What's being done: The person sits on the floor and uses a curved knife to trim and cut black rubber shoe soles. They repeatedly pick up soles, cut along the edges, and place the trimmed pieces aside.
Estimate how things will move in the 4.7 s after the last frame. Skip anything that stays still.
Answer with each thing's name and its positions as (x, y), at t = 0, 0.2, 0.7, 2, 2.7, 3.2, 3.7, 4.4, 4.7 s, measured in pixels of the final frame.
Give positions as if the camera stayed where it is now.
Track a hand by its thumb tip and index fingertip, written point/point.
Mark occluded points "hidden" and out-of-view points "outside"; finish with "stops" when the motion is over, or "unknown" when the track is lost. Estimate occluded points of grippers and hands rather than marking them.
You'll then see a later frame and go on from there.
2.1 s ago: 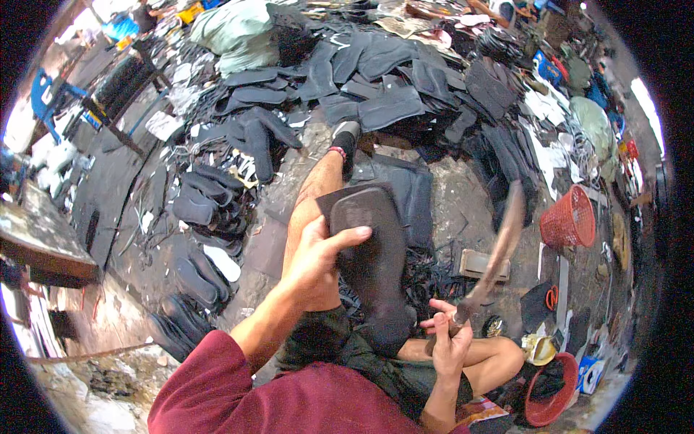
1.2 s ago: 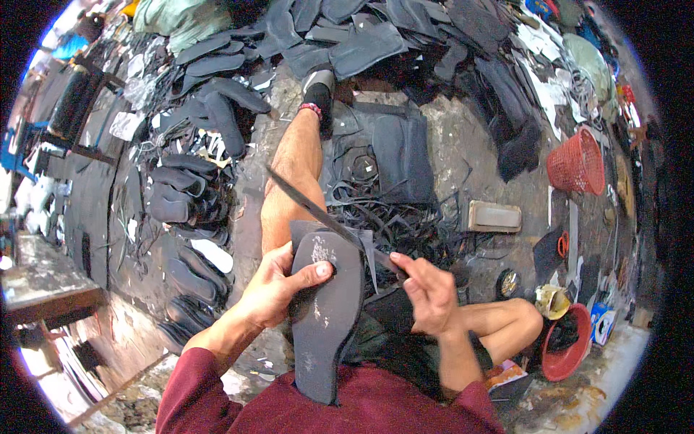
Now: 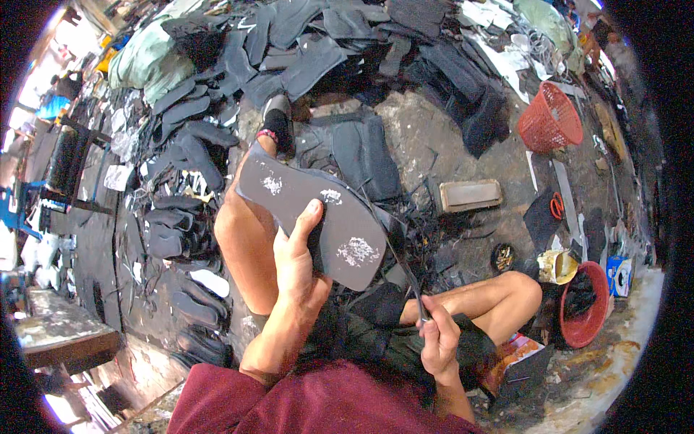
curved knife: (393, 250) (382, 261) (281, 196) (276, 267) (361, 174) (344, 278) (281, 189) (375, 135) (444, 139)
black rubber sole with white scuffs: (314, 219) (320, 231) (307, 242) (280, 298) (303, 195) (295, 233) (295, 235) (320, 259) (331, 264)
left hand: (311, 202)/(319, 197) (317, 221)/(321, 215) (326, 271)/(315, 245) (306, 293)/(307, 280) (322, 214)/(311, 201) (308, 264)/(308, 246) (318, 283)/(314, 255) (310, 282)/(329, 287) (311, 268)/(368, 271)
right hand: (427, 319)/(424, 298) (426, 318)/(423, 297) (343, 245)/(335, 218) (349, 261)/(334, 234) (403, 275)/(411, 240) (406, 320)/(399, 299) (333, 247)/(330, 217) (377, 219)/(386, 193) (371, 210)/(376, 196)

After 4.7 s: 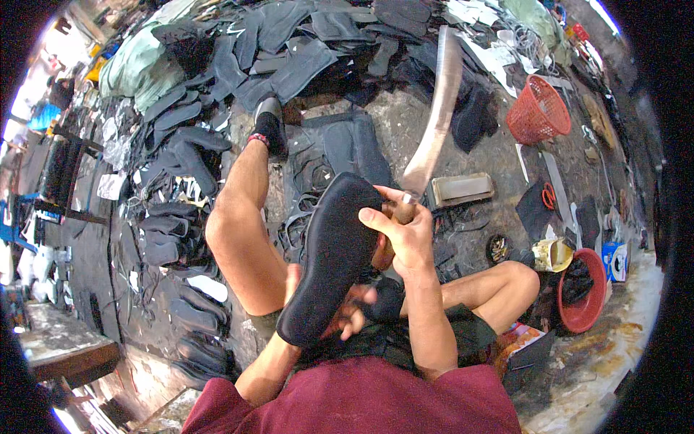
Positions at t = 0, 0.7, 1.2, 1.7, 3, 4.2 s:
curved knife: (436, 130) (452, 160) (420, 179) (388, 150) (577, 173) (356, 272)
black rubber sole with white scuffs: (331, 258) (220, 215) (194, 155) stops
black square-toed rubber sole: (340, 148) (340, 148) (340, 148) (340, 148) (437, 175) (284, 228)
black square-toed rubber sole: (370, 148) (370, 148) (370, 148) (370, 148) (470, 170) (319, 181)
left hand: (309, 264)/(367, 265) (240, 250)/(242, 218) (198, 159)/(185, 172) (223, 167)/(211, 166) (369, 282)/(373, 268) (292, 232)/(276, 219)
right hand: (368, 203)/(371, 189) (436, 203)/(436, 203) (403, 224)/(405, 222) (381, 180)/(400, 168) (495, 191)/(516, 195) (397, 314)/(394, 294)

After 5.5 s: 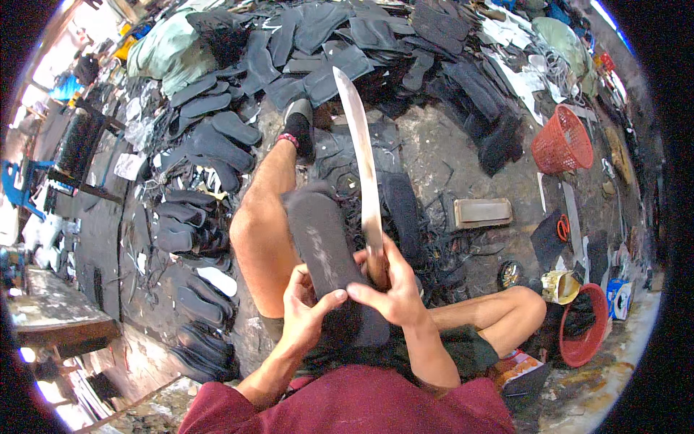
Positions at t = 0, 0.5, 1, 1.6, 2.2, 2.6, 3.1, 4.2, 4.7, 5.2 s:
curved knife: (367, 174) (346, 304) (290, 261) (358, 153) (352, 272) (300, 167) (267, 240) (369, 301) (488, 174) (377, 275)
black square-toed rubber sole: (329, 260) (289, 325) (303, 321) (278, 214) (311, 234) (313, 243) (314, 317) (383, 351) (268, 169) (308, 221)
left hand: (341, 291)/(324, 263) (282, 268)/(296, 270) (325, 289)/(326, 282) (332, 300)/(312, 219) (337, 280)/(334, 252) (339, 300)/(332, 262) (287, 263)/(298, 252) (398, 326)/(396, 316) (257, 212)/(262, 201) (328, 237)/(331, 233)
right hand: (349, 291)/(370, 226) (390, 335)/(387, 318) (376, 275)/(359, 255) (420, 266)/(409, 239) (406, 322)/(402, 300) (348, 234)/(346, 206) (347, 296)/(339, 261) (456, 319)/(445, 282) (506, 261)/(496, 243) (424, 328)/(421, 309)

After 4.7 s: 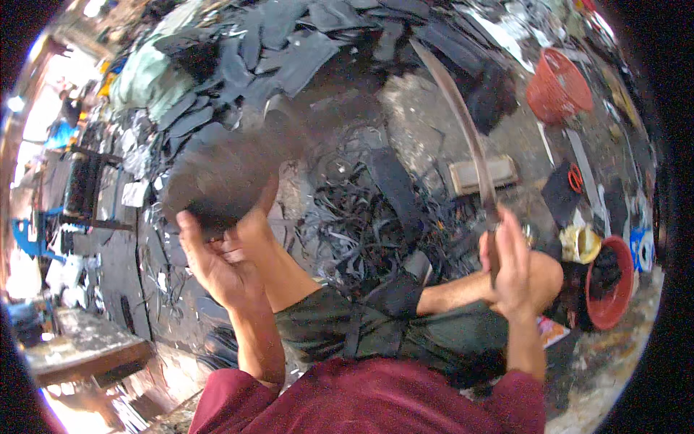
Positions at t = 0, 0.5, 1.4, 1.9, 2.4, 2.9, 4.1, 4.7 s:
curved knife: (468, 130) (368, 257) (388, 161) (430, 105) (454, 164) (434, 161) (360, 214) (332, 289)
black square-toed rubber sole: (233, 174) (277, 215) (345, 286) (366, 194) (190, 145) (216, 150) stops
black square-toed rubber sole: (395, 193) (395, 193) (395, 193) (395, 193) (395, 193) (395, 193) (297, 296) (306, 304)
left hand: (229, 215)/(235, 204) (299, 227)/(306, 222) (331, 246)/(325, 226) (355, 282)/(360, 250) (206, 165)/(207, 160) (253, 238)/(247, 231) (263, 252)/(272, 233) (269, 259)/(278, 242)
right hand: (505, 224)/(494, 205) (425, 308)/(419, 287) (366, 257)/(366, 235) (406, 155)/(399, 156) (437, 195)/(438, 194) (428, 208)/(442, 198) (397, 275)/(401, 247) (378, 309)/(369, 285)

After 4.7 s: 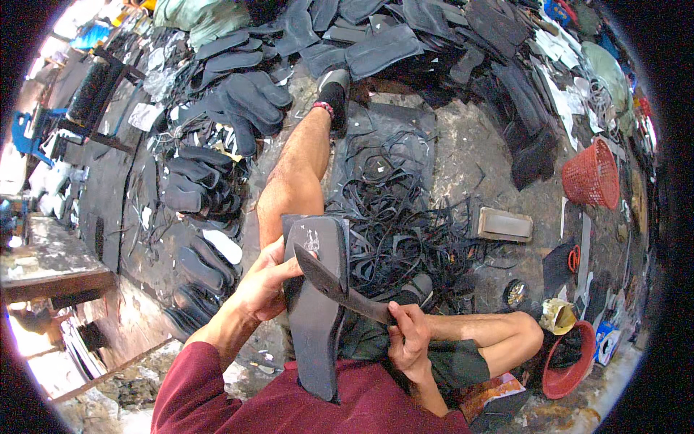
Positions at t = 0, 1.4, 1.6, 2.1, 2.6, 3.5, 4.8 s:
curved knife: (347, 295) (426, 211) (452, 282) (407, 263) (397, 268) (320, 145) (277, 261)
black square-toed rubber sole: (318, 304) (149, 90) (279, 152) (355, 178) (343, 220) (339, 246) (322, 320)
left hand: (308, 256)/(315, 236) (148, 171)/(151, 156) (292, 173)/(296, 162) (372, 192)/(383, 184) (364, 251)/(369, 244) (358, 325)/(357, 296) (340, 289)/(346, 275)
right hand: (385, 326)/(389, 303) (439, 267)/(438, 248) (447, 303)/(455, 275) (422, 317)/(433, 297) (436, 327)/(438, 306) (369, 220)/(370, 192) (388, 261)/(357, 233)

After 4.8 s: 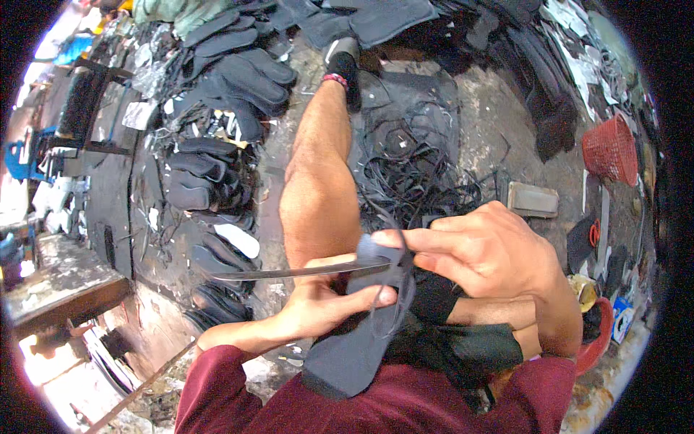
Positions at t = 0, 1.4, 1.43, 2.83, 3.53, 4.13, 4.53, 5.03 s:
curved knife: (309, 270) (417, 302) (413, 297) (615, 190) (581, 182) (548, 168) (558, 176) (536, 166)
black square-toed rubber sole: (253, 82) (253, 82) (253, 82) (253, 82) (253, 82) (243, 85) (251, 79) (316, 176)
black square-toed rubber sole: (360, 323) (358, 238) (356, 238) (305, 117) (256, 79) (255, 86) (268, 87) (388, 206)
left hand: (383, 295)/(386, 275) (360, 272)/(378, 272) (360, 273)/(378, 273) (309, 252)/(278, 203) (285, 106)/(266, 106) (276, 86)/(249, 97) (278, 92)/(273, 92) (389, 295)/(347, 223)
right hand: (437, 261)/(401, 231) (460, 333)/(459, 316) (457, 331)/(455, 314) (574, 230)/(566, 206) (557, 222)/(551, 212) (528, 219)/(525, 209) (527, 228)/(528, 216) (419, 300)/(455, 275)

